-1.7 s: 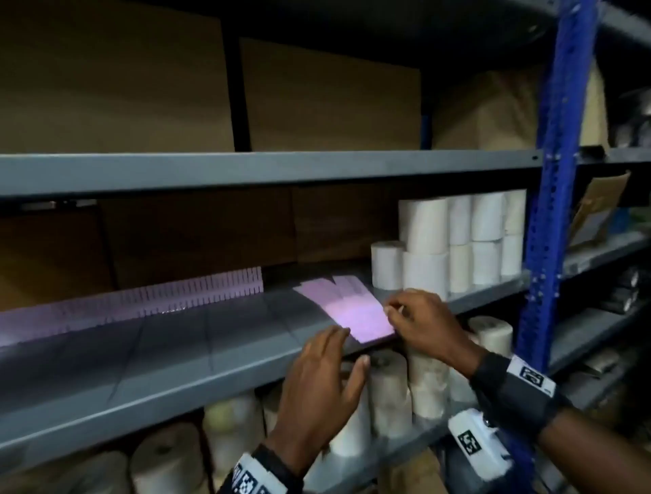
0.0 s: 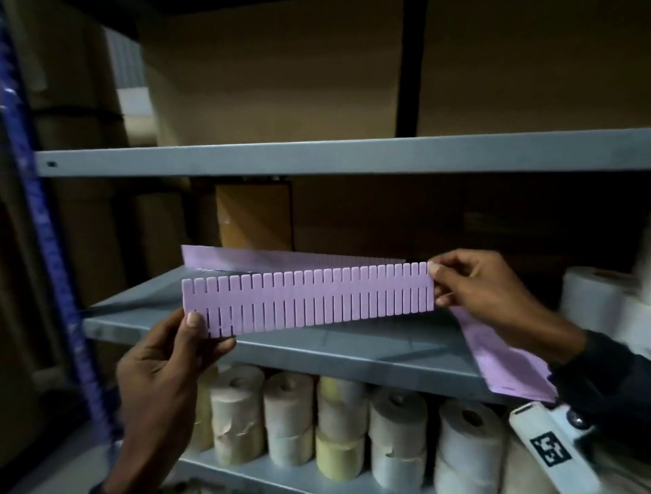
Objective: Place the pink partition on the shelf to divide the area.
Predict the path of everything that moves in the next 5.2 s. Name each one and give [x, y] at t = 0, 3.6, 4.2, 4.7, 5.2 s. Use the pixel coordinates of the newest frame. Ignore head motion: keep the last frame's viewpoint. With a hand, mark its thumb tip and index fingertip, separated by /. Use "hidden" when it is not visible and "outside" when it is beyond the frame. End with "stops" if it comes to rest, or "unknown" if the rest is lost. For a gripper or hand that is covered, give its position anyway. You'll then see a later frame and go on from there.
pink slotted partition strip: [308, 297] [140, 281] [141, 281] [154, 272] [154, 272]
left hand: [193, 320]/[205, 304] [86, 298]/[78, 276] [81, 311]/[74, 284] [61, 317]/[60, 297] [158, 386]/[172, 380]
right hand: [432, 269]/[424, 268] [188, 247]/[188, 247] [189, 248]/[188, 241] [186, 249]/[192, 252] [271, 296]/[277, 295]

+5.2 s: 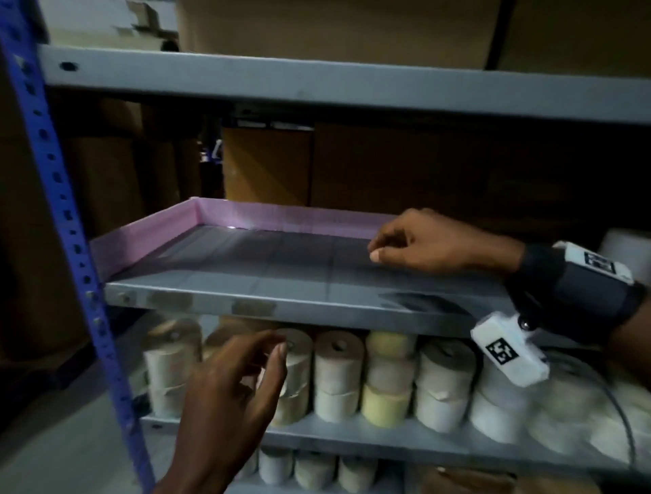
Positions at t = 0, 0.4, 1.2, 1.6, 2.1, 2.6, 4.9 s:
pink slotted partition strip: hidden [582, 295] [575, 296] [593, 283] [481, 243] [348, 218] [180, 218]
left hand: [288, 354]/[293, 346] [497, 365]/[491, 358] [621, 342]/[614, 325] [598, 297]/[603, 281] [451, 239]/[449, 229] [264, 248]/[263, 224] [148, 244]/[141, 230]
right hand: [372, 253]/[369, 251] [571, 280]/[565, 284] [621, 313]/[623, 319] [641, 289]/[640, 293] [601, 253]/[594, 254] [459, 192]/[462, 190] [244, 187]/[235, 172]

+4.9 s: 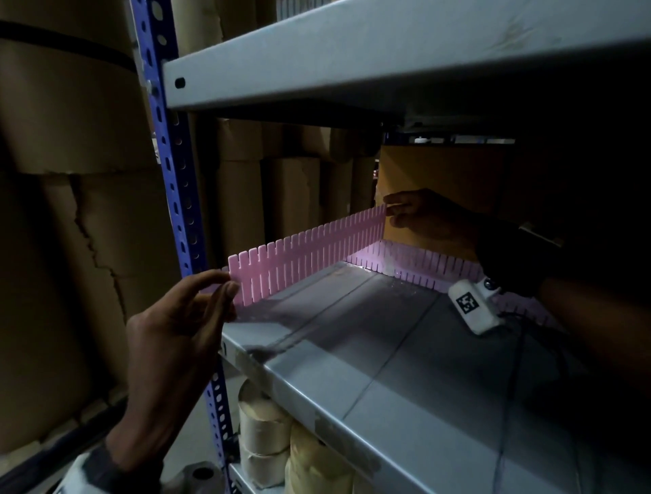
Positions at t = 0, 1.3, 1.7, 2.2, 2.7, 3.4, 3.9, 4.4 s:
pink slotted partition strip: [310, 253] [324, 290] [324, 289] [323, 288] [332, 286] stops
left hand: [236, 300]/[233, 280] [257, 355]/[254, 324] [260, 365]/[263, 349] [258, 365]/[260, 353] [238, 396]/[235, 351] unknown
right hand: [391, 223]/[385, 201] [386, 258]/[373, 241] [386, 255]/[376, 245] [388, 251]/[382, 226] [464, 275]/[465, 259] unknown

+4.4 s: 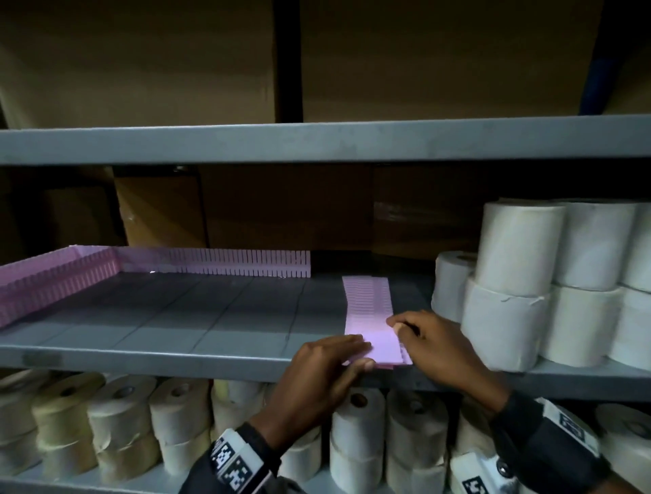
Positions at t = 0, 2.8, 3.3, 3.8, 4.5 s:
pink slotted partition strip: [370, 318] [87, 259] [86, 266] [95, 284] [94, 289]
right hand: [396, 323]/[386, 318] [145, 217]/[149, 215] [150, 225]/[151, 223] [169, 251]/[163, 252] [167, 256]/[164, 251]

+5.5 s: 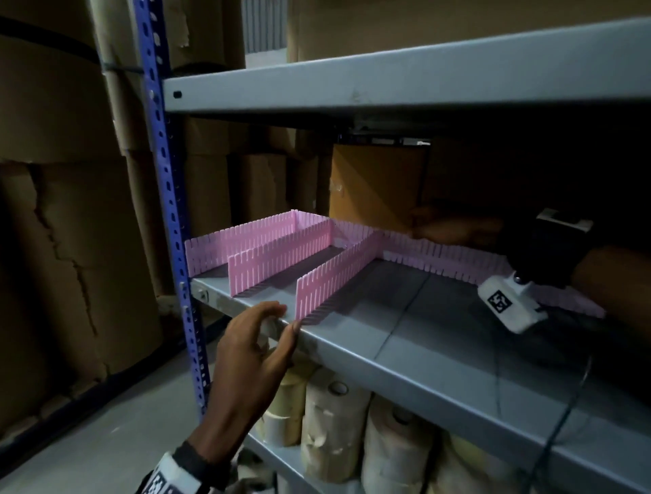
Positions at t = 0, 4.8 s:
left hand: [296, 328]/[290, 310] [360, 318]/[354, 285]
right hand: [410, 231]/[402, 220] [441, 232]/[436, 232]

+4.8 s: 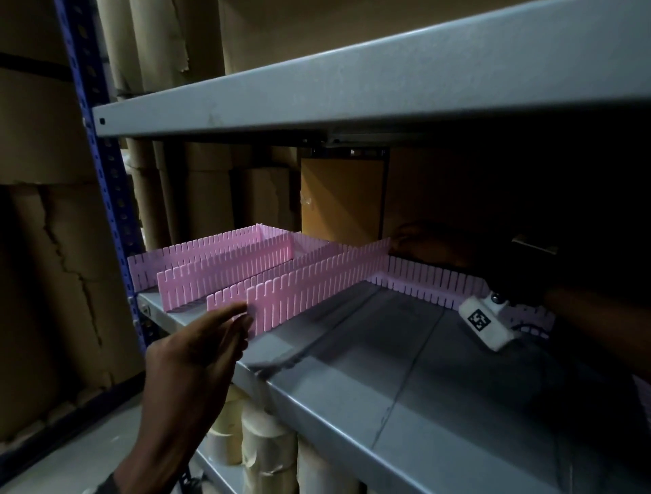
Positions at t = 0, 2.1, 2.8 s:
pink slotted partition strip: [320, 282] [331, 309] [331, 309]
left hand: [249, 337]/[246, 303] [271, 430]/[281, 411] outside
right hand: [388, 245]/[385, 245] [483, 274]/[469, 257] outside

